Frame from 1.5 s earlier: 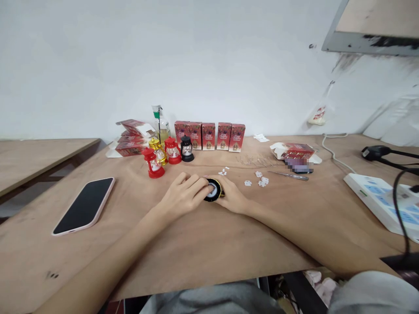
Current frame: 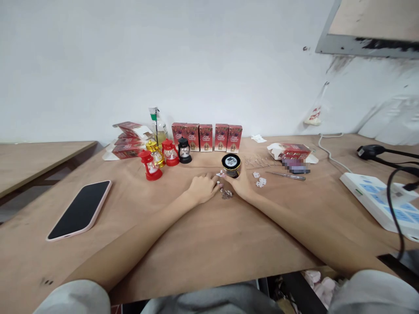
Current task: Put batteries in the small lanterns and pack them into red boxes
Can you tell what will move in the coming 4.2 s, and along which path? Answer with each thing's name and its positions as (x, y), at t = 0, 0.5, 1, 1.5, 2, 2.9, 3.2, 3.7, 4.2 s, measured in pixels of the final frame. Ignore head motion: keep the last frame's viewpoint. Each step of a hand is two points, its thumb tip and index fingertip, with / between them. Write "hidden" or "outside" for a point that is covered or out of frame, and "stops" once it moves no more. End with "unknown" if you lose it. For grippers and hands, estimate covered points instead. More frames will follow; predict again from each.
gold lantern with black base: (231, 164) (229, 167) (226, 169) (225, 171) (224, 172) (230, 167) (229, 166) (229, 167) (225, 169)
silver button battery: (218, 182) (216, 181) (204, 155) (221, 168) (222, 169) (230, 164) (229, 163) (228, 164) (225, 167)
left hand: (222, 185)/(216, 182) (215, 182)/(214, 182) (204, 153)/(204, 159) (224, 166)/(219, 169) (224, 166)/(222, 169) (211, 160)/(207, 159) (221, 185)/(215, 179) (220, 182)/(219, 178) (211, 176)/(213, 175)
right hand: (222, 174)/(231, 163) (221, 175)/(230, 163) (218, 181)/(224, 164) (218, 183)/(223, 164) (218, 185)/(221, 166) (221, 179)/(227, 164) (221, 179)/(227, 165) (220, 180)/(226, 166) (220, 182)/(225, 168)

